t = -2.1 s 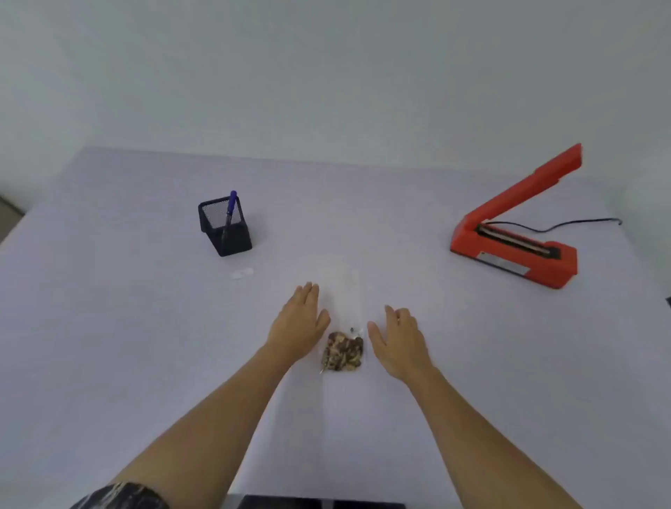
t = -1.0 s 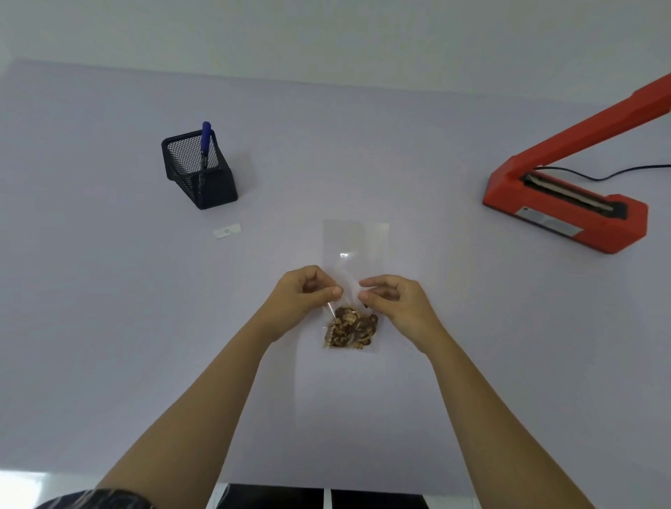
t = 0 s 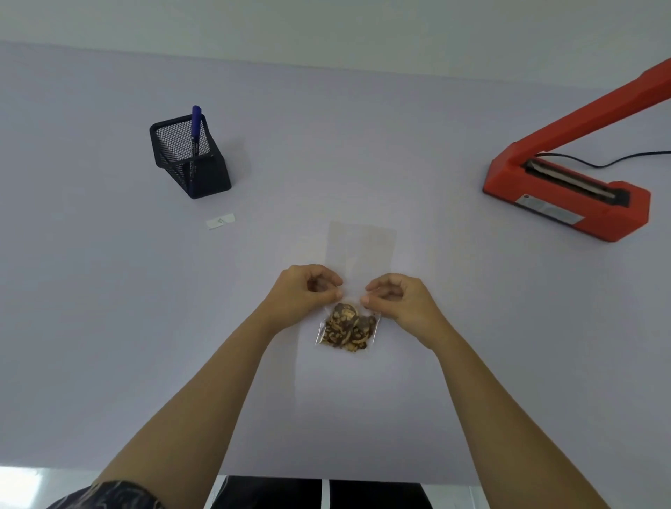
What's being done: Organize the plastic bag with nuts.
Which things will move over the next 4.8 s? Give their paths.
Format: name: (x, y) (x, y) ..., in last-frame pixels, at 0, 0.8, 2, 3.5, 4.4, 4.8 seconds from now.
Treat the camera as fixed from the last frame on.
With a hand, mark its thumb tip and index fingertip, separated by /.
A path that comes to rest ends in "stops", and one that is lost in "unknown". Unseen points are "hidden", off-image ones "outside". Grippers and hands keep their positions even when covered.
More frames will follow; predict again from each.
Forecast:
left hand: (341, 294)/(340, 285) (330, 290)/(318, 257) (335, 290)/(341, 233) (335, 291)/(346, 250) (337, 290)/(339, 233) (338, 291)/(339, 231)
right hand: (361, 300)/(366, 289) (368, 296)/(384, 270) (362, 293)/(365, 245) (364, 295)/(360, 246) stops

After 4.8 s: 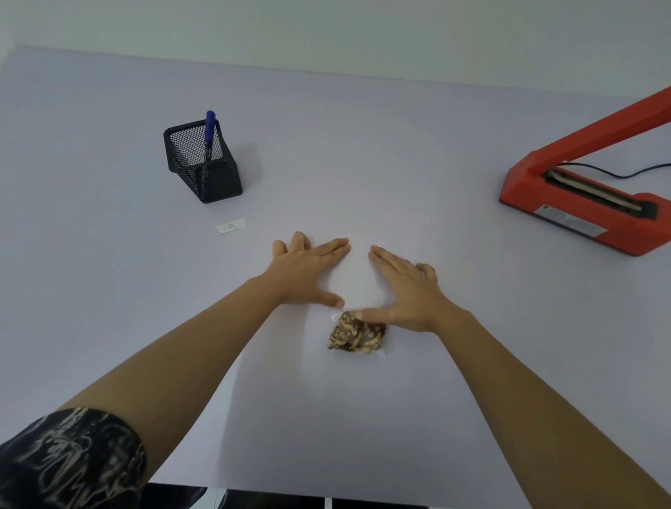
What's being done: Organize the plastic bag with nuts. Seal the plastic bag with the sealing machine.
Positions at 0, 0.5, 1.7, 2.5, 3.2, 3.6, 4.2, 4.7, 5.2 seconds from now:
clear plastic bag of nuts: (358, 309) (356, 311) (361, 324) (361, 324) (361, 324) (357, 310) (469, 311) (524, 316) (517, 308)
red heat sealing machine: (587, 207) (587, 207) (587, 207) (567, 254) (562, 258) (562, 258) (562, 258) (561, 257) (554, 255)
left hand: (348, 299)/(350, 237) (345, 292)/(351, 240) (477, 197)/(473, 169) (479, 239)/(494, 204) (339, 258)/(316, 255) (342, 265)/(329, 267) (475, 269)/(474, 275) (524, 276)/(528, 285) (520, 263)/(523, 272)
right hand: (361, 316)/(372, 248) (359, 341)/(372, 250) (581, 231)/(652, 215) (596, 331)/(646, 285) (414, 270)/(414, 276) (377, 271)/(378, 275) (527, 291)/(519, 287) (643, 294)/(665, 271) (610, 296)/(643, 267)

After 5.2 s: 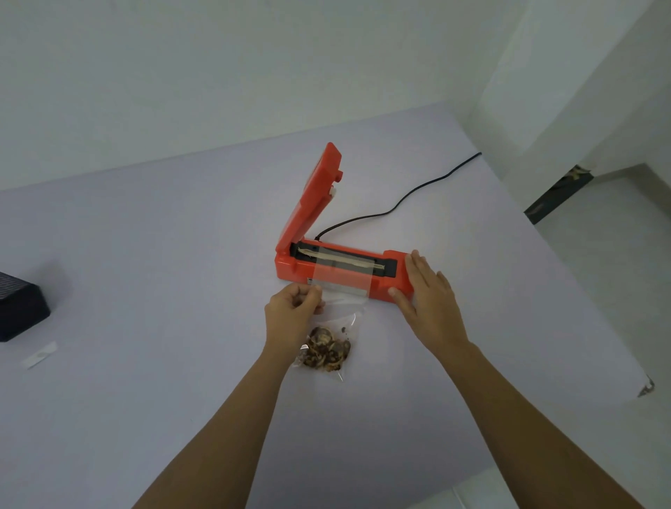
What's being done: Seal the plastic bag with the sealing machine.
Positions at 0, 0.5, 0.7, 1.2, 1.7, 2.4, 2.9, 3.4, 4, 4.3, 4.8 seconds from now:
right hand: (392, 287)/(409, 254) (357, 129)/(341, 88) (324, 176)/(310, 162) (392, 208)/(373, 199) (398, 252)/(394, 235) (402, 253)/(395, 235) (402, 253)/(394, 235) (402, 253)/(394, 235) (437, 229)/(436, 200) (378, 206)/(391, 163) (242, 147)/(254, 96)

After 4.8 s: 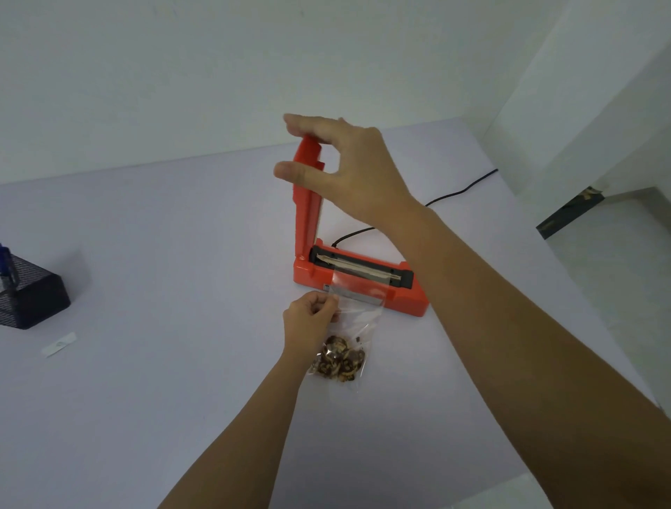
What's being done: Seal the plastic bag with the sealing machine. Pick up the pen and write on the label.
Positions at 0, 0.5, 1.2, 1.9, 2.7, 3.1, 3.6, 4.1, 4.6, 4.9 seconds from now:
clear plastic bag of nuts: (346, 335) (349, 332) (361, 314) (360, 313) (209, 398) (218, 400) (221, 406) stops
red heat sealing machine: (361, 277) (360, 277) (355, 276) (360, 275) (406, 259) stops
blue and black marker pen: (8, 277) (8, 277) (8, 277) (8, 277) (8, 277) (8, 277) (8, 277) (1, 270) outside (29, 236)
left hand: (333, 296)/(337, 308) (340, 281)/(340, 300) (343, 275)/(343, 267) (336, 274)/(337, 274) (163, 343)/(167, 353) (190, 343)/(178, 338) outside outside outside outside
right hand: (279, 162)/(291, 113) (397, 316)/(418, 255) (397, 305)/(418, 255) (400, 299)/(437, 241) (220, 417)/(219, 417) (220, 412)/(239, 396) (72, 291)/(82, 300) outside outside (19, 186)/(30, 209)

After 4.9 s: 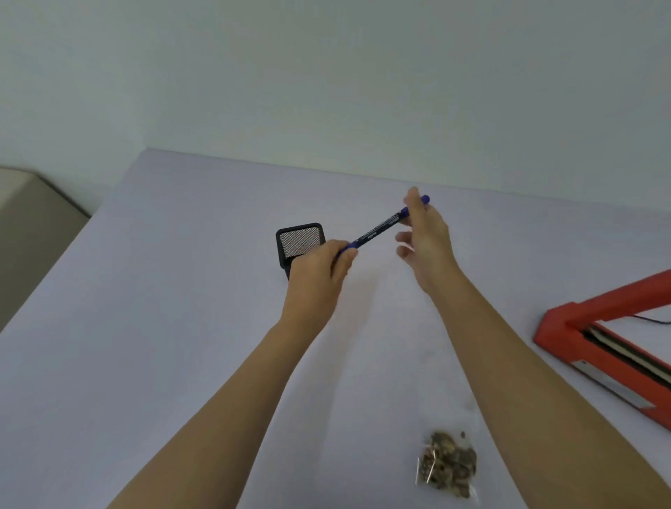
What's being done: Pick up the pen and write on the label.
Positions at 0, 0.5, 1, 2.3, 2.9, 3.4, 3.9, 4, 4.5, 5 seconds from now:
blue and black marker pen: (382, 228) (416, 267) (397, 307) (353, 317) (356, 316) (353, 314) (350, 313) (350, 311) stops
small blue pen cap: (347, 248) (308, 297) (274, 340) (257, 331) stops
left hand: (348, 247)/(349, 250) (392, 295)/(400, 323) (274, 339)/(272, 329) (309, 318)/(305, 324) (299, 329)/(303, 322) (296, 325)/(300, 315) (298, 331)/(302, 319) stops
right hand: (409, 189)/(396, 207) (402, 272)/(406, 279) (379, 286)/(367, 305) (316, 297)/(327, 316) (320, 296)/(327, 315) (318, 297)/(326, 316) (315, 300)/(322, 316) (315, 300)/(322, 316) (316, 299)/(322, 315) (320, 298)/(325, 314)

